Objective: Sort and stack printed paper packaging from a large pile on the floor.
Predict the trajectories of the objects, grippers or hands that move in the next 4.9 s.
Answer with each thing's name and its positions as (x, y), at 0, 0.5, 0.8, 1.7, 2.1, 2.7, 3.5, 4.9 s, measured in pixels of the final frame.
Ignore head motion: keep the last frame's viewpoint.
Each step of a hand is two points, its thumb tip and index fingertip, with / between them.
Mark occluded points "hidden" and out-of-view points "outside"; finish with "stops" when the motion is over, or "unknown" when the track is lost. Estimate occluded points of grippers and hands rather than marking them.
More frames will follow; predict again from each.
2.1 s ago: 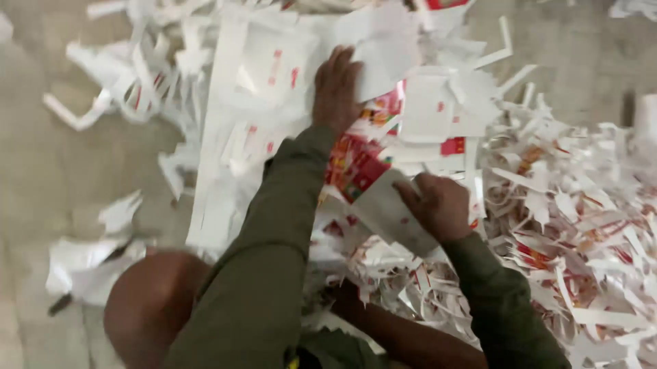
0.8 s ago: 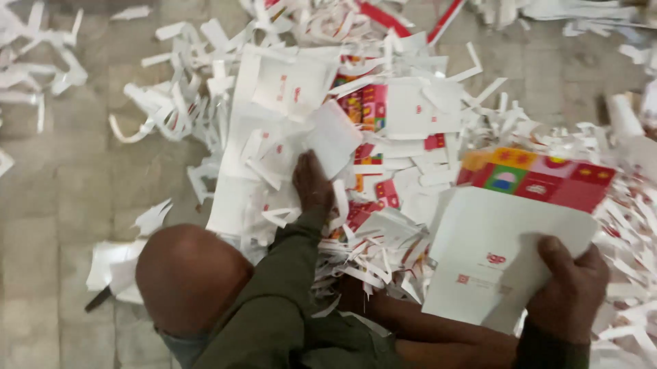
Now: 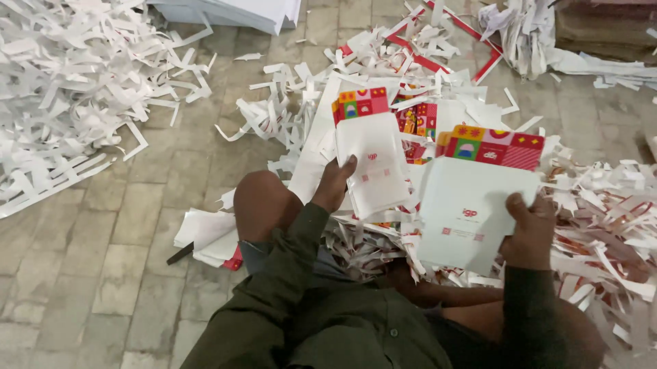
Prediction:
stack of printed paper packaging: (478, 200) (401, 220) (396, 226) (382, 236) (366, 237) (379, 237) (378, 229) (374, 230)
white packaging card with colorful flap: (370, 156) (368, 187) hidden hidden hidden hidden hidden hidden
white packaging card with colorful flap: hidden hidden hidden hidden hidden (346, 178) (346, 178) (360, 162)
left hand: (351, 158)/(357, 155) (365, 210)/(373, 207) (375, 225)/(379, 212) (355, 202)/(349, 200) (341, 183)/(336, 183) (318, 149)/(315, 147) (311, 150)/(307, 146) (325, 180)/(324, 178)
right hand: (511, 195)/(502, 191) (437, 213)/(425, 207) (419, 219)/(421, 209) (400, 234)/(401, 221) (387, 236)/(387, 222) (392, 234)/(395, 224) (391, 229)/(395, 221) (386, 236)/(389, 226)

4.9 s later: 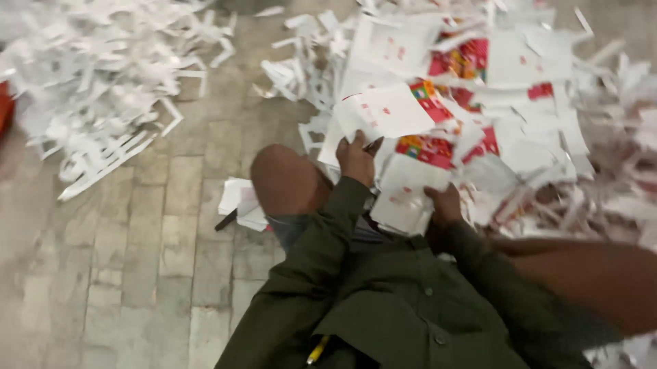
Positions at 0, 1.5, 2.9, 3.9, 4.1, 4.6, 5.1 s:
stack of printed paper packaging: (413, 184) (418, 195) (424, 168) (424, 159) (418, 160) (432, 179) (453, 162)
white packaging card with colorful flap: (395, 110) (404, 161) (421, 176) (422, 165) (417, 169) (419, 157) (410, 159)
left hand: (358, 134)/(356, 132) (383, 181)/(390, 177) (382, 173)/(381, 161) (384, 146)/(389, 131) (370, 135)/(373, 128) (438, 184)/(414, 149) (394, 155)/(396, 137)
right hand: (426, 190)/(430, 180) (435, 178)/(437, 175) (429, 176)/(435, 165) (445, 165)/(448, 153) (446, 167)/(446, 153) (437, 177)/(443, 158) (454, 167)/(464, 157)

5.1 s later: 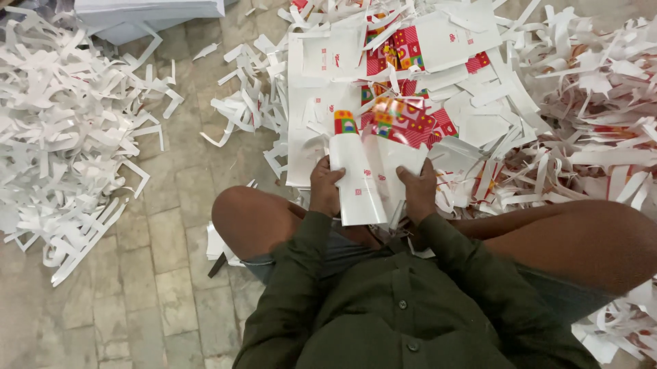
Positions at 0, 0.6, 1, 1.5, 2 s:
stack of printed paper packaging: (397, 164) (371, 178) (365, 158) (371, 153) (378, 153)
left hand: (342, 171)/(341, 154) (349, 168)/(333, 159) (341, 167)/(331, 155) (367, 171)/(342, 139) (366, 163)/(362, 139)
right hand: (399, 168)/(406, 156) (396, 173)/(396, 159) (384, 169)/(386, 153) (384, 169)/(395, 144) (386, 157)/(386, 141)

